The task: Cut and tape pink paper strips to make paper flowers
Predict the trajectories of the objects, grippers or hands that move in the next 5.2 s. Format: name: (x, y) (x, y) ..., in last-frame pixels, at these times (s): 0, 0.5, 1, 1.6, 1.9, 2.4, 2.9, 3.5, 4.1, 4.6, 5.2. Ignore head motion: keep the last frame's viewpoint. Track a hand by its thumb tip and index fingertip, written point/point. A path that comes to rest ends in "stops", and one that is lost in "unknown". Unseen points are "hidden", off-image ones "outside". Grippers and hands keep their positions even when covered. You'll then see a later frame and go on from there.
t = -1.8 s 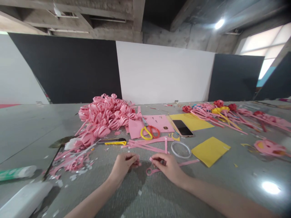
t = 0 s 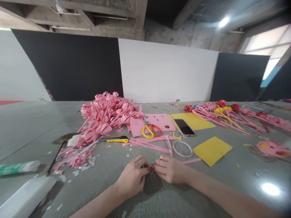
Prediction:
pink paper strip: (170, 145) (171, 145) (169, 155) (175, 153) stops
pink paper strip: hidden hidden hidden hidden hidden (149, 145) (148, 144) (148, 141) (153, 156) (149, 151) (143, 154)
left hand: (143, 172)/(153, 173) (143, 174)/(154, 171) (146, 175)/(159, 168) (149, 176)/(156, 171) (149, 177)/(156, 171) (149, 176)/(158, 170) (149, 174)/(159, 169) (150, 172)/(156, 170) (149, 173)/(156, 169) (149, 173)/(156, 170) (150, 171)/(154, 170)
right hand: (156, 172)/(157, 172) (158, 167)/(158, 166) (179, 135)/(175, 135) (187, 129)/(185, 132) (174, 137)/(171, 137) (167, 146)/(167, 148) (170, 143)/(167, 147) (167, 145)/(161, 145) (160, 150)/(156, 147) (161, 151)/(164, 143) (155, 167)/(154, 167)

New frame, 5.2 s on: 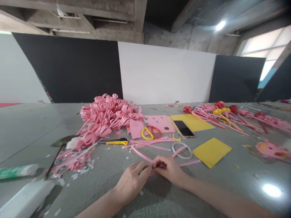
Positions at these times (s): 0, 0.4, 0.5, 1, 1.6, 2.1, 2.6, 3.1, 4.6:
left hand: (150, 173)/(153, 172) (149, 170)/(150, 174) (149, 166)/(149, 171) (149, 169)/(149, 174) (149, 167)/(150, 172) (149, 170)/(150, 175) (149, 169)/(150, 175) (149, 167)/(149, 173) (147, 170)/(151, 175)

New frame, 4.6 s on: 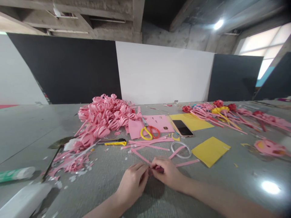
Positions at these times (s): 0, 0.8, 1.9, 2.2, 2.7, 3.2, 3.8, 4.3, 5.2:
pink paper strip: (142, 157) (143, 152) (150, 147) (150, 147) (150, 147) (150, 147) (157, 156) (157, 153) (157, 153)
left hand: (146, 171)/(150, 176) (129, 158)/(134, 155) (145, 174)/(152, 177) (145, 174)/(151, 178) (145, 175)/(153, 178) (144, 176)/(153, 177) (140, 177)/(151, 173) (140, 175)/(153, 169) (139, 175)/(153, 169)
right hand: (153, 169)/(152, 173) (154, 161)/(149, 161) (157, 162)/(149, 162) (155, 163)/(149, 162) (154, 164)/(149, 164) (155, 165)/(149, 165) (165, 143)/(160, 141) (169, 137)/(166, 135) (168, 147)/(167, 149)

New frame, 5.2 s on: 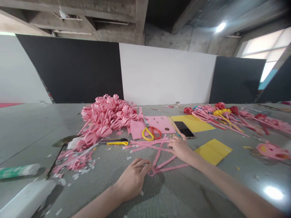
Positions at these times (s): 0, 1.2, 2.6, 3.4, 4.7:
pink paper strip: (152, 147) (152, 147) (165, 154) (166, 154) (145, 163)
left hand: (141, 174)/(155, 169) (140, 163)/(144, 153) (142, 152)/(144, 144) (139, 151)/(143, 146) (151, 152)/(150, 162)
right hand: (169, 147)/(169, 149) (173, 150)/(167, 151) (190, 158)/(183, 159) (183, 151)/(179, 151) (156, 154)/(153, 150)

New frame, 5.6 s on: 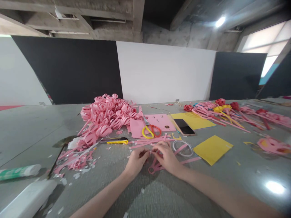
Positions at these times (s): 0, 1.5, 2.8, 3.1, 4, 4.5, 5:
pink paper strip: (151, 153) (151, 153) (152, 154) (152, 154) (151, 154) (153, 152) (167, 141)
left hand: (150, 152)/(151, 156) (150, 153)/(151, 157) (149, 154)/(154, 154) (149, 155)/(154, 156) (148, 153)/(151, 156) (131, 143)/(130, 147) (128, 147)/(132, 145)
right hand: (154, 152)/(153, 153) (155, 155)/(155, 156) (155, 154)/(154, 156) (156, 154)/(154, 156) (154, 154)/(154, 157) (153, 151)/(154, 156) (168, 131)/(166, 131)

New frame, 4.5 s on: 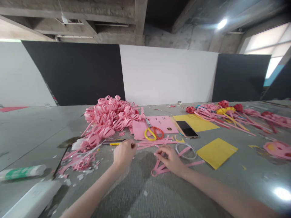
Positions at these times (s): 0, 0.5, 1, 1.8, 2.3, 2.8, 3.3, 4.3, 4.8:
pink paper strip: (156, 154) (171, 143) (176, 143) (168, 174) (168, 185) (169, 186) (168, 186) (152, 162) (152, 161)
left hand: (134, 145)/(133, 149) (131, 149)/(134, 147) (157, 183)/(161, 175) (163, 188)/(161, 176) (163, 192)/(161, 188) (163, 191)/(162, 186) (163, 190)/(162, 185) (146, 162)/(154, 165) (143, 166)/(156, 170)
right hand: (156, 153)/(158, 158) (171, 134)/(169, 133) (182, 123)/(179, 121) (153, 161)/(153, 164) (155, 161)/(154, 165) (155, 162)/(154, 166) (155, 162)/(154, 166) (164, 139)/(164, 142) (164, 148)/(161, 149)

